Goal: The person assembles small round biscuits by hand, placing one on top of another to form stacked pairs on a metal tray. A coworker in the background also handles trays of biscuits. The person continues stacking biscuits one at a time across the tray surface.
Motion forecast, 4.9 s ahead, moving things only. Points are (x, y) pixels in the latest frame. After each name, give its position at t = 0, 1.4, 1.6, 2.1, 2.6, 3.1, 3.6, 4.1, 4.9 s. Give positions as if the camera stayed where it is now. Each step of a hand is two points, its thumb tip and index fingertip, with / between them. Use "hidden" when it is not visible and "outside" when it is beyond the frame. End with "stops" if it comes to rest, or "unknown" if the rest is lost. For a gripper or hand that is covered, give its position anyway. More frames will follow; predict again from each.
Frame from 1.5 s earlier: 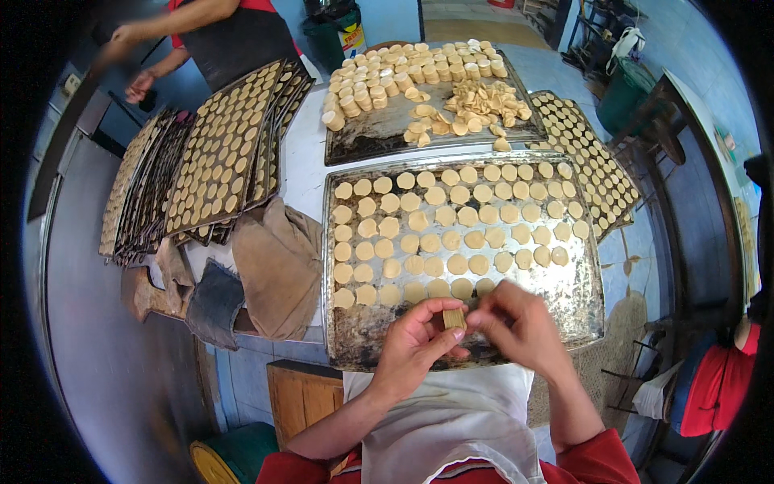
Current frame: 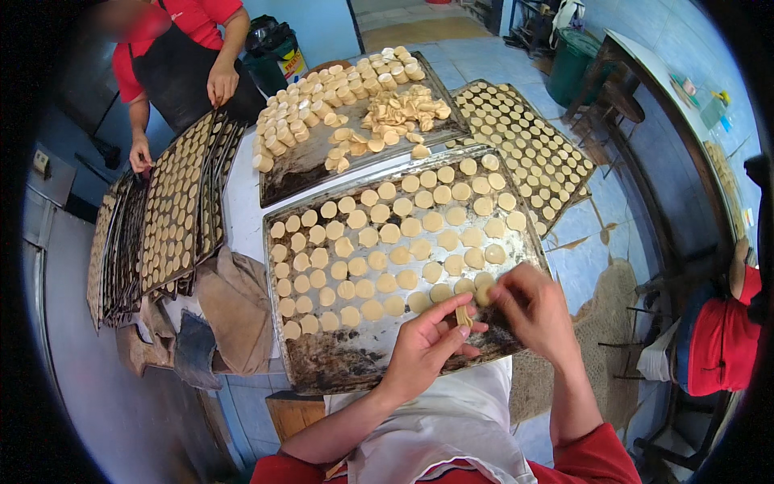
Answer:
small stack of round biscuits: (262, 162) (262, 162) (262, 162) (262, 162) (262, 162) (262, 162) (249, 158) (283, 370) (274, 386)
left hand: (468, 330)/(472, 295) (484, 313)/(489, 314) (487, 314)/(494, 312) (498, 310)/(501, 304) (512, 325)/(514, 309) (309, 179)/(287, 171) (272, 171)/(259, 151) (319, 372)/(319, 345) (309, 386)/(304, 362)
right hand: (497, 294)/(505, 292) (525, 266)/(533, 265) (535, 244)/(547, 246) (553, 285)/(560, 285) (550, 296)/(556, 288) (578, 303)/(587, 295) (557, 307)/(567, 299) (333, 372)/(335, 361) (312, 380)/(322, 376)

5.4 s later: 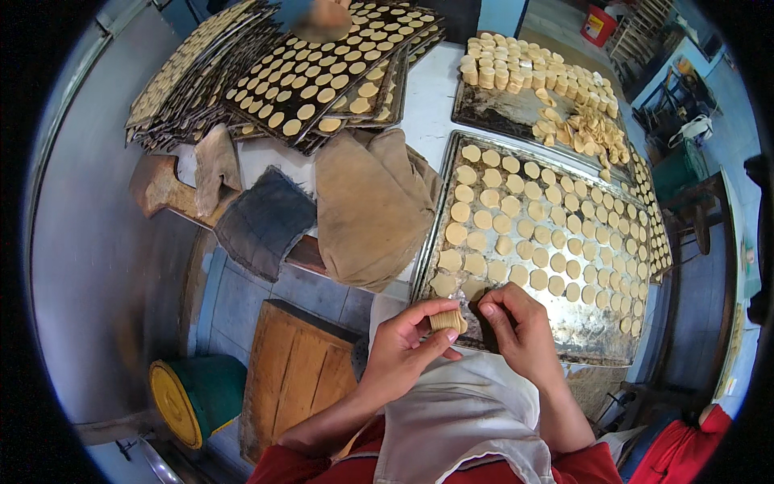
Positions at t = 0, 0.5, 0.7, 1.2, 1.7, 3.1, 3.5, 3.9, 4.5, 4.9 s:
small stack of round biscuits: (446, 321) (478, 326) (490, 325) (515, 327) (545, 332) (597, 343) (591, 346) (593, 347) (562, 347) (502, 346)
left hand: (453, 334)/(456, 302) (474, 340)/(481, 310) (485, 340)/(491, 309) (501, 342)/(507, 314) (521, 346)/(529, 319) (563, 354)/(572, 330) (558, 356)/(568, 328) (560, 350)/(561, 331) (530, 349)/(527, 345) (479, 348)/(479, 344)
right hand: (471, 323)/(477, 317) (493, 328)/(503, 323) (515, 315)/(525, 313) (530, 317)/(537, 314) (544, 332)/(550, 329) (595, 330)/(600, 331) (601, 328)/(608, 329) (601, 335)/(606, 331) (550, 353)/(552, 346) (516, 343)/(518, 336)

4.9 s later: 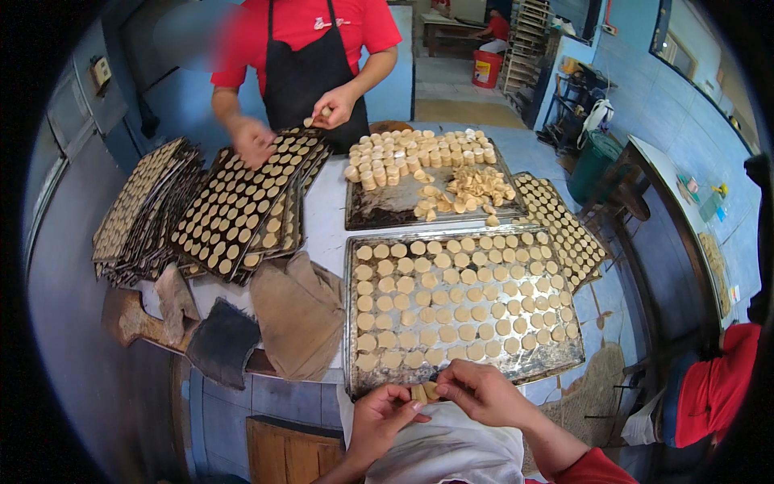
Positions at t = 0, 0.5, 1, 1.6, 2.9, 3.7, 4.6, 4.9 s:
small stack of round biscuits: (420, 393) (351, 405) (357, 400) (374, 406) (435, 402) hidden hidden hidden
small stack of round biscuits: hidden hidden hidden hidden (354, 174) (354, 174) (432, 309) (444, 386)
left hand: (417, 403)/(416, 399) (349, 412)/(349, 410) (359, 409)/(356, 409) (376, 417)/(369, 415) (427, 414)/(436, 411) (418, 293)/(415, 280) (431, 315)/(425, 283) (450, 401)/(450, 377)
right hand: (441, 389)/(444, 383) (405, 371)/(411, 367) (378, 389)/(384, 382) (397, 389)/(403, 383) (449, 402)/(455, 394) (475, 391)/(491, 388) (485, 390)/(494, 382) (461, 395)/(464, 392)

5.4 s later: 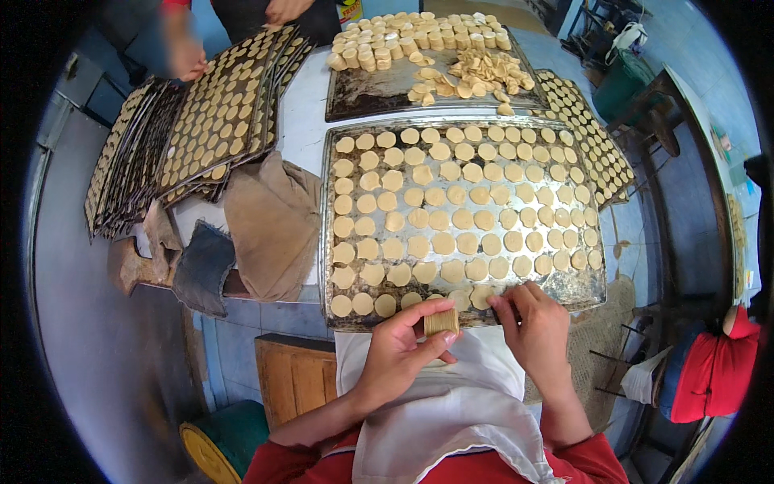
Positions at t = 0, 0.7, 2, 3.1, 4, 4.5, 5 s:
small stack of round biscuits: (440, 322) (476, 324) (536, 319) (580, 324) (566, 329) (486, 302) (342, 294)
left hand: (450, 336)/(453, 304) (478, 338)/(484, 308) (521, 335)/(530, 305) (564, 336)/(580, 317) (549, 347)/(565, 321) (474, 315)/(483, 282) (351, 306)/(344, 275)
right hand: (500, 304)/(509, 304) (495, 328)/(505, 326) (550, 320)/(560, 316) (584, 304)/(590, 297) (600, 292)/(601, 295) (530, 389)/(524, 384) (597, 239)/(616, 199)

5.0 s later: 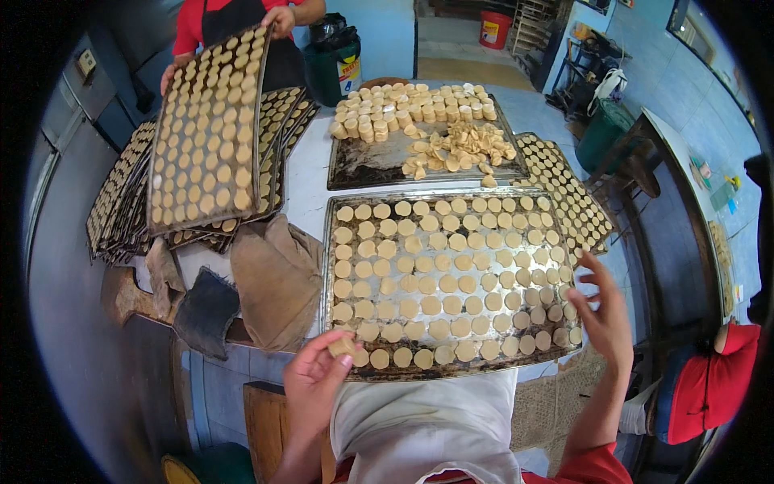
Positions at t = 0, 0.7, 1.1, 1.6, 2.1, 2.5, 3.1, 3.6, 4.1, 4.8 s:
small stack of round biscuits: (342, 347) (301, 323) (241, 266) (253, 281) (257, 279) (319, 278) (375, 303) (380, 252) (363, 251) (336, 242)
left hand: (348, 358)/(342, 331) (297, 329)/(296, 304) (239, 272)/(228, 249) (256, 282)/(246, 268) (260, 280)/(249, 266) (323, 287)/(317, 264) (379, 314)/(380, 288) (384, 261)/(382, 239) (367, 259)/(366, 238) (339, 247)/(338, 230)
right hand: (568, 292)/(585, 254) (612, 351)/(582, 326) (641, 362)/(626, 332) (616, 258)/(620, 248) (554, 251)/(553, 249) (588, 279)/(587, 277) (491, 179)/(486, 172) (403, 238)/(408, 232) (386, 228)/(384, 225) (358, 210)/(362, 210)

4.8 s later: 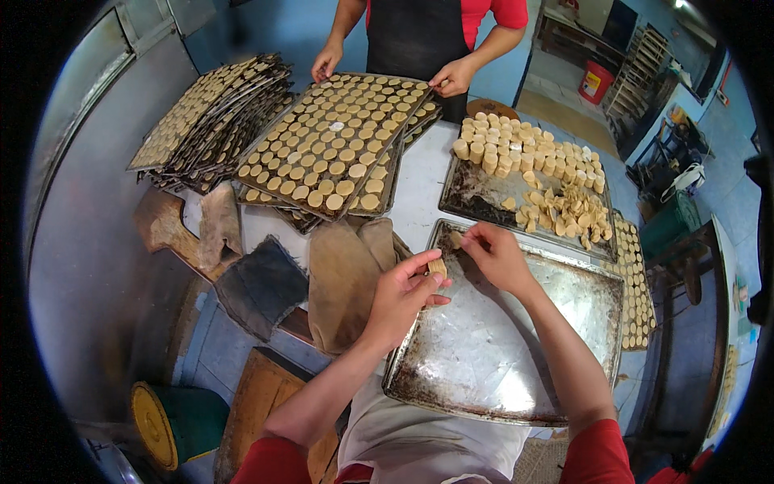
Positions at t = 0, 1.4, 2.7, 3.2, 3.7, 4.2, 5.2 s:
small stack of round biscuits: (437, 267) (470, 258) (514, 275) (531, 279) hidden hidden hidden
small stack of round biscuits: hidden (490, 162) (490, 162) (490, 162) (490, 162) (479, 148) (550, 300)
left hand: (441, 276)/(441, 256) (469, 263)/(470, 247) (510, 274)/(508, 277) (531, 278)/(530, 281) (539, 266)/(537, 263) (495, 171)/(486, 149) (549, 307)/(550, 292)
right hand: (465, 242)/(467, 242) (480, 254)/(484, 254) (517, 272)/(517, 270) (550, 267)/(555, 271) (567, 277)/(576, 284) (545, 354)/(552, 352) (562, 315)/(563, 313)

